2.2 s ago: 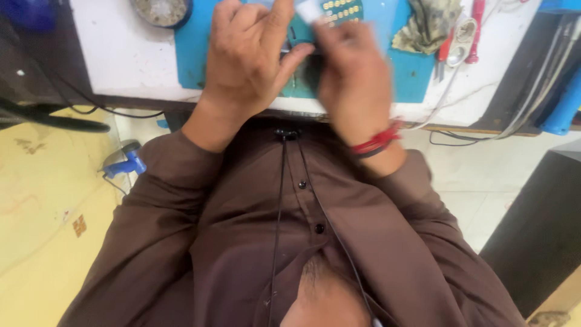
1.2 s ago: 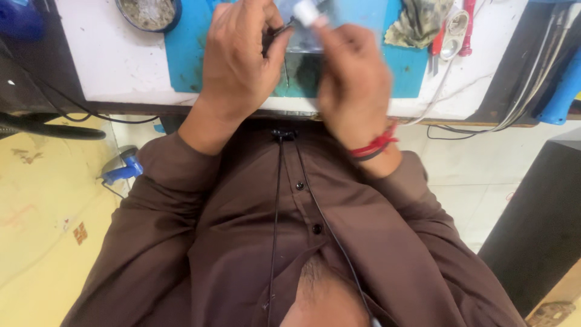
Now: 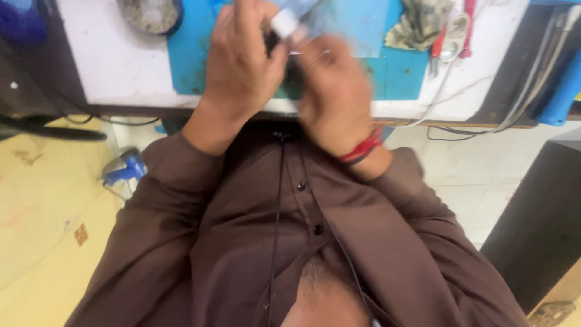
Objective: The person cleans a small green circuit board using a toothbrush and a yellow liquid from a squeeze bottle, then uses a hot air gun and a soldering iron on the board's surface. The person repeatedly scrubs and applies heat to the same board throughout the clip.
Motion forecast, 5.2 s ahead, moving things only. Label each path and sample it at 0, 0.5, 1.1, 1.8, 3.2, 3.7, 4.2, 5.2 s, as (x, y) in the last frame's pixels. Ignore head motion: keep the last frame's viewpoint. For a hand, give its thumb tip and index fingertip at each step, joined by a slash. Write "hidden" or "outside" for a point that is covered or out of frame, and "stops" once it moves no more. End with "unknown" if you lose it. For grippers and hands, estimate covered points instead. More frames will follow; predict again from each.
small green circuit board: (301, 15) (306, 13) (307, 18) (292, 26) (289, 15) (312, 35) (322, 51) (313, 20)
white toothbrush: (290, 27) (388, 40) (364, 25) (332, 7) (336, 15) (335, 21) (338, 42) (364, 18)
left hand: (293, 31)/outside (306, 29)/(294, 9) (297, 27)/(294, 15) (296, 30)/(294, 24) (295, 24)/(295, 9) (314, 46)/(311, 33) (314, 63)/(309, 51) (277, 4)/outside
right hand: (322, 65)/(299, 21) (362, 49)/(371, 30) (346, 18)/(354, 9) (351, 49)/(337, 14) (348, 45)/(351, 26) (347, 52)/(351, 32) (360, 51)/(356, 37) (361, 43)/(373, 15)

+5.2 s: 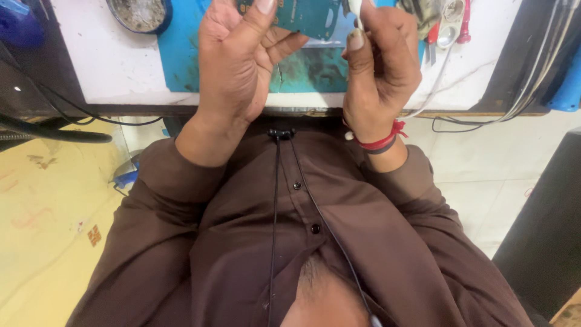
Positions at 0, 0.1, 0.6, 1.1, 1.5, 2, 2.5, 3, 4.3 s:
small green circuit board: (301, 15) (299, 16) (295, 5) (293, 11) (303, 17) (292, 19) (308, 25) (307, 17) (295, 19)
white toothbrush: (355, 11) (349, 13) (311, 44) (339, 17) (354, 7) (305, 14) (349, 17) (324, 31) (300, 6)
left hand: outside (261, 0)/outside outside (293, 50)/outside (286, 47)/(271, 9) (286, 40)/(260, 6) (288, 46)/(261, 14) (292, 42)/(267, 8) (292, 47)/outside
right hand: (353, 36)/(363, 7) (349, 43)/(355, 16) (345, 59)/(333, 39) (356, 45)/(352, 27) (366, 37)/(362, 20) (343, 57)/(321, 24) (352, 55)/(334, 19) (350, 65)/(331, 26) (333, 60)/(308, 26)

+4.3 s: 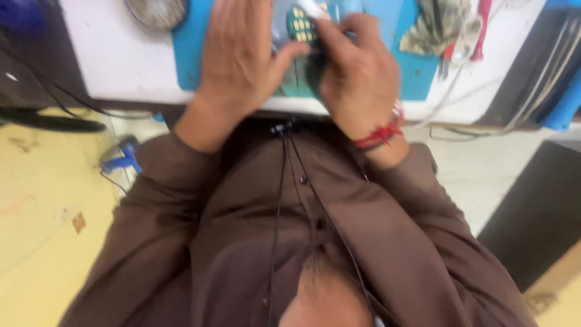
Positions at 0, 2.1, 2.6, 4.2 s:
small green circuit board: (310, 24) (328, 27) stops
white toothbrush: (314, 10) hidden (376, 12) (385, 25)
left hand: (303, 50)/outside (203, 9)/(232, 22) (246, 9)/(269, 4) (264, 25)/(262, 26)

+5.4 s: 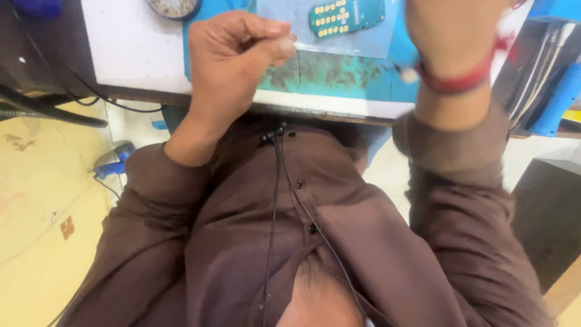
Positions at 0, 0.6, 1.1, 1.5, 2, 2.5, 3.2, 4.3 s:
small green circuit board: (346, 16) (346, 16) (346, 16) (346, 16) (346, 16) (346, 16) (317, 43) (324, 29)
white toothbrush: hidden (487, 46) (494, 50) (464, 51) (396, 28) (369, 18) (367, 18) (359, 89)
left hand: (287, 33)/(282, 27) (307, 26)/(292, 26) (303, 27)/(295, 30) (301, 23)/(297, 36) (293, 14)/(292, 35) (303, 28)/(291, 22) outside/(278, 36) (312, 49)/(320, 43)
right hand: outside (443, 27)/(460, 20) (451, 31)/(472, 19) (420, 36)/(441, 23) (401, 46)/(408, 13) (377, 51)/(368, 25) (382, 40)/(377, 27) (340, 49)/(351, 16)

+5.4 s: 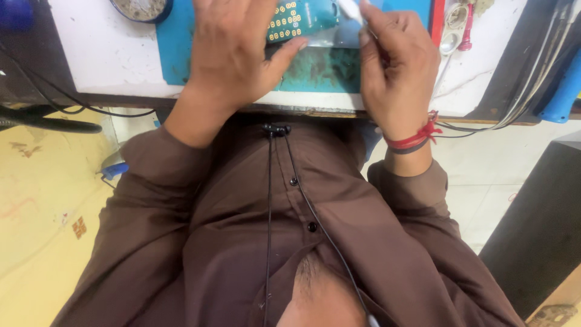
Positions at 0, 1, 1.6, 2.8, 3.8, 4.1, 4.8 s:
white toothbrush: (360, 18) (313, 25) (421, 17) stops
blue tool with thin metal rod: (563, 89) (563, 89) (563, 89) (574, 74) (340, 101) (331, 100) (328, 99)
left hand: (294, 41)/outside (284, 42)/outside (297, 90)/(339, 50) (238, 17)/(303, 15) (262, 27)/(274, 27) (260, 23)/(274, 23) (254, 22)/(271, 21)
right hand: (373, 36)/(370, 10) (342, 39)/(328, 22) (352, 40)/(339, 22) (553, 86)/outside (329, 117)/(353, 86) (322, 113)/(348, 86) (319, 112)/(345, 85)

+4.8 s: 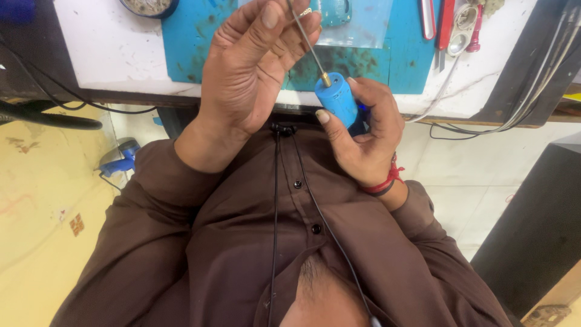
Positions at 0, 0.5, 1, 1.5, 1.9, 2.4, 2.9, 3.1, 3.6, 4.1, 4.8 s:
left hand: (264, 19)/(281, 19) (272, 20)/(276, 8) (274, 20)/(275, 1) (268, 18)/(271, 4) (266, 17)/(270, 6) (276, 25)/(265, 6) (241, 4)/outside (138, 26)/outside (116, 38)/outside (124, 43)/outside (126, 41)/outside

